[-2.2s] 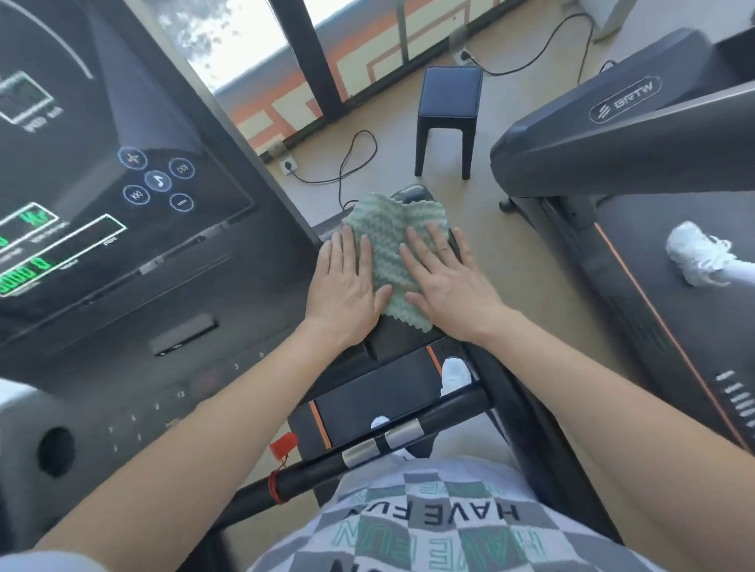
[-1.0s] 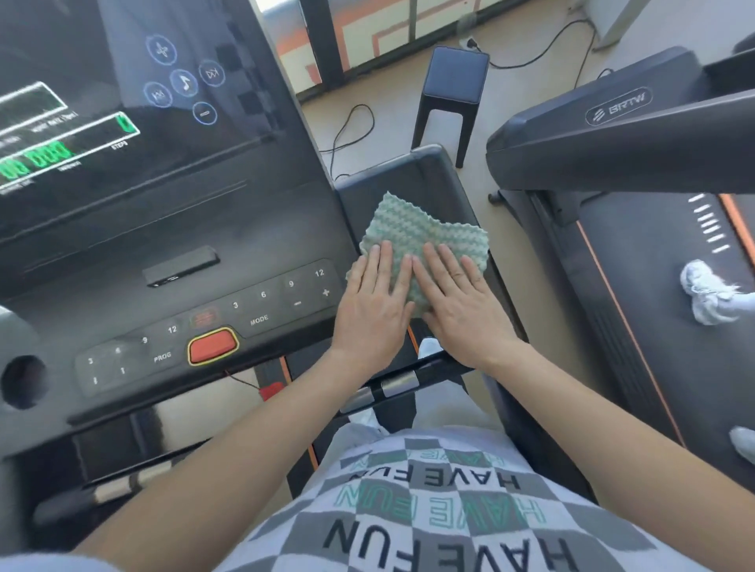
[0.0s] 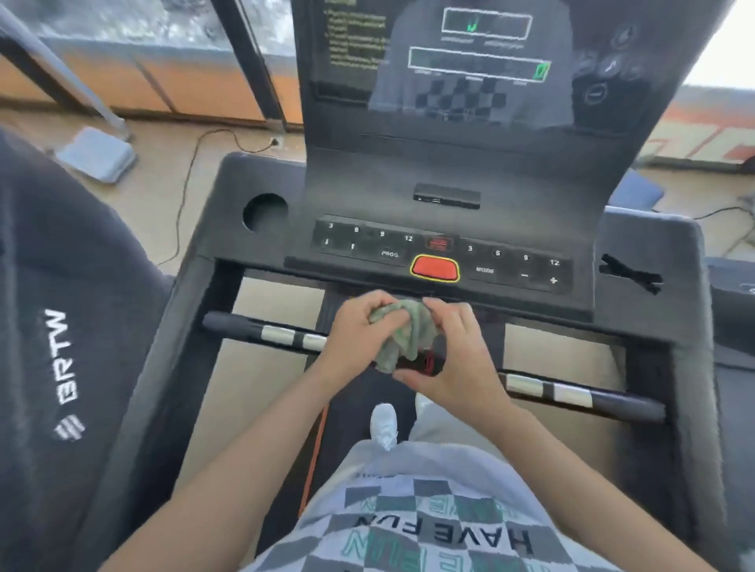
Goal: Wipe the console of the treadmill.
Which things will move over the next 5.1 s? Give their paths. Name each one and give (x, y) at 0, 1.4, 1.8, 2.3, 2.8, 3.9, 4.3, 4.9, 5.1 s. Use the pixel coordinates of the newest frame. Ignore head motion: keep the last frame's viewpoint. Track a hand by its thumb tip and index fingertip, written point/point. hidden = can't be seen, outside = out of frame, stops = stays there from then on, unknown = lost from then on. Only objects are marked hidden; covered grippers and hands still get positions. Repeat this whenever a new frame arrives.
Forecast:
green striped cloth: (408, 330) (231, 232) (224, 205) (257, 177) (247, 201) (271, 225) (286, 220) (243, 221) (245, 192)
left hand: (407, 315)/(404, 320) (213, 266)/(215, 235) (219, 219)/(216, 188) (246, 164)/(254, 147) (232, 237)/(248, 217) (261, 238)/(265, 235) (275, 232)/(285, 210) (221, 237)/(225, 224) (246, 211)/(237, 190)
right hand: (396, 374)/(421, 306) (237, 278)/(231, 250) (216, 232)/(228, 202) (252, 169)/(270, 143) (255, 253)/(268, 227) (280, 290)/(273, 266) (285, 296)/(279, 281) (300, 280)/(291, 262) (296, 268)/(300, 234)

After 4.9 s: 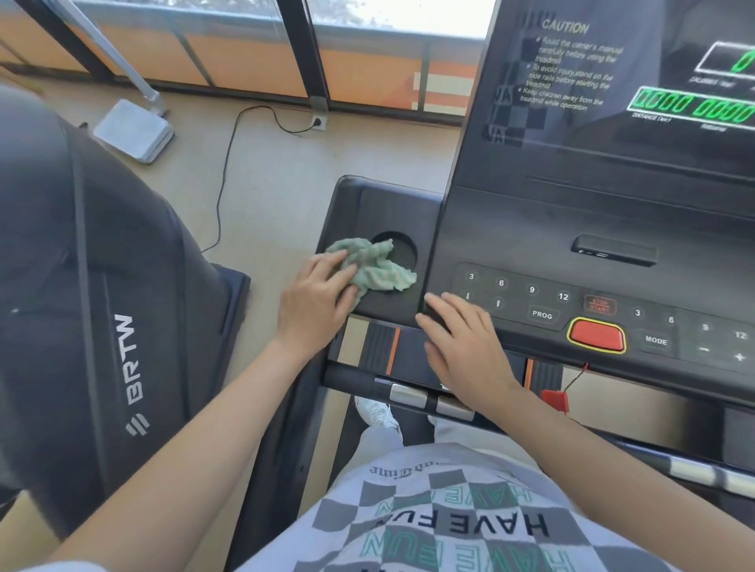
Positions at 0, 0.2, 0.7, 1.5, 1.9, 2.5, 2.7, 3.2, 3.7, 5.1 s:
green striped cloth: (372, 264) (373, 230) (389, 260) (425, 214) (418, 188) (370, 173) (413, 187) (414, 277) (419, 248) (388, 265)
left hand: (350, 284)/(349, 265) (377, 255)/(361, 226) (379, 301)/(380, 277) (429, 237)/(422, 227) (412, 198)/(405, 186) (370, 174)/(376, 175) (401, 194)/(411, 183) (415, 298)/(413, 285) (425, 266)/(414, 270) (382, 271)/(371, 275)
right hand: (440, 339)/(429, 316) (432, 322)/(438, 284) stops

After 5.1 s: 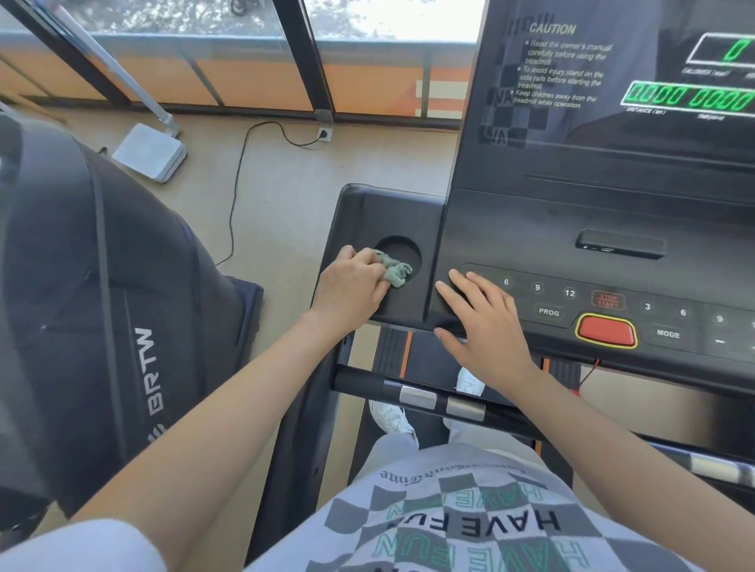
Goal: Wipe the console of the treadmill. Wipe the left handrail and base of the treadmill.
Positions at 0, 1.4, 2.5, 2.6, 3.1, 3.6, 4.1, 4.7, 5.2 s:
green striped cloth: (393, 269) (356, 271) (338, 206) (334, 210) (309, 292) (346, 297) (348, 304) (299, 393) (287, 447)
left hand: (387, 276)/(377, 280) (350, 285)/(348, 257) (339, 286)/(333, 269) (335, 303)/(332, 288) (313, 340)/(327, 339) (310, 338)/(326, 348) (305, 365)/(314, 385) (280, 456)/(287, 450) (266, 549)/(264, 505)
right hand: (443, 328)/(447, 285) (450, 332)/(453, 293) (328, 225)/(332, 210) (317, 240)/(326, 238) (315, 299)/(313, 287) (383, 340)/(359, 307) (398, 337)/(363, 315) (317, 425)/(294, 408) (286, 483)/(271, 462)

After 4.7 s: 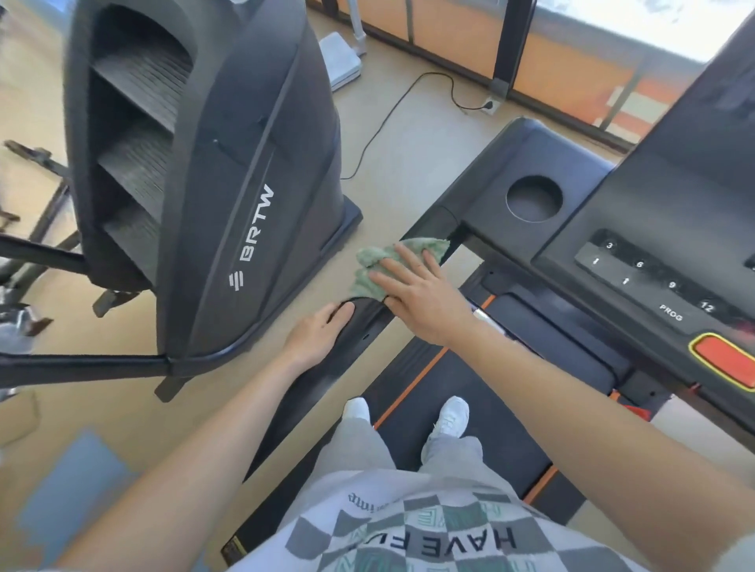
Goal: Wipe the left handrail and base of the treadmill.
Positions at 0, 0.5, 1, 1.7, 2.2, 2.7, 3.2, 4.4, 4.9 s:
green striped cloth: (389, 264) (358, 299) (322, 334) (262, 407) (236, 432) (200, 468) (227, 437) (226, 459) (236, 450)
left hand: (349, 304)/(351, 309) (305, 362)/(314, 339) (265, 400)/(279, 373) (217, 476)/(224, 429) (209, 479)/(223, 439) (169, 481)/(190, 481) (193, 416)/(209, 422) (259, 412)/(286, 409) (262, 407)/(287, 403)
right hand: (390, 297)/(378, 275) (343, 326)/(339, 305) (314, 355)/(312, 336) (265, 436)/(255, 407) (231, 463)/(230, 437) (196, 491)/(206, 459) (205, 453)/(237, 429) (210, 463)/(232, 490) (217, 432)/(251, 428)

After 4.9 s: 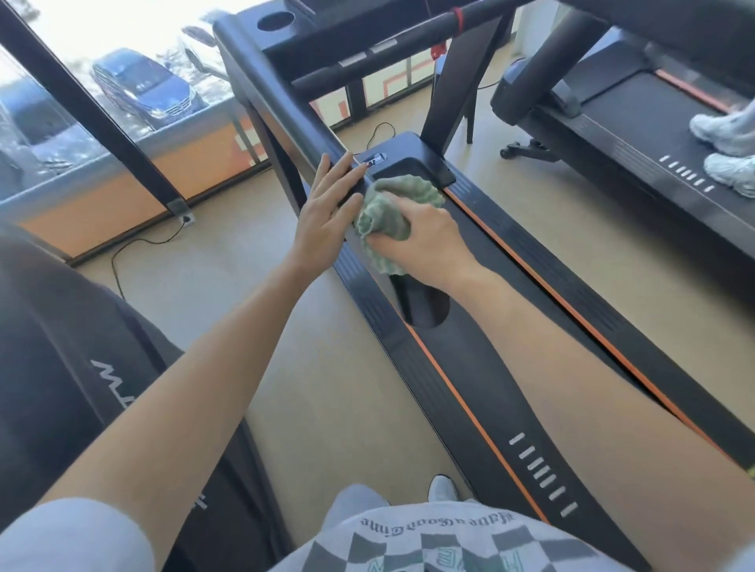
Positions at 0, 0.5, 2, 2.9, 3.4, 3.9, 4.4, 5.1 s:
green striped cloth: (395, 215) (396, 237) (285, 134) (224, 69) (244, 93) (257, 106) (299, 163) (355, 241)
left hand: (357, 195)/(361, 169) (390, 242)/(400, 194) (269, 125)/(268, 125) (213, 60)/(217, 56) (233, 78)/(233, 76) (252, 105)/(251, 94) (286, 151)/(290, 150) (346, 212)/(348, 219)
right hand: (367, 231)/(375, 193) (384, 269)/(394, 227) (293, 137)/(292, 122) (216, 70)/(232, 71) (253, 113)/(250, 103) (255, 121)/(259, 111) (302, 190)/(311, 174) (364, 273)/(375, 266)

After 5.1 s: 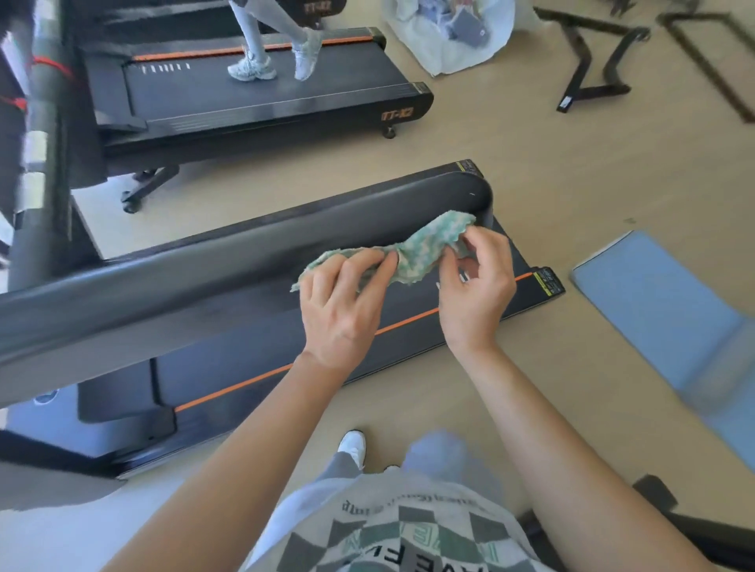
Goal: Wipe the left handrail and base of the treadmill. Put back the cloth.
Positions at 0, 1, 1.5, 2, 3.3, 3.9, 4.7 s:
green striped cloth: (413, 250) (466, 185) (538, 202) (475, 197) outside outside hidden
left hand: (359, 257)/(381, 250) (455, 189)/(441, 177) (501, 246)/(492, 215) (468, 238)/(436, 213) outside unknown
right hand: (456, 248)/(461, 229) (486, 188)/(466, 173) (535, 198)/(534, 188) (492, 212)/(473, 200) outside outside unknown

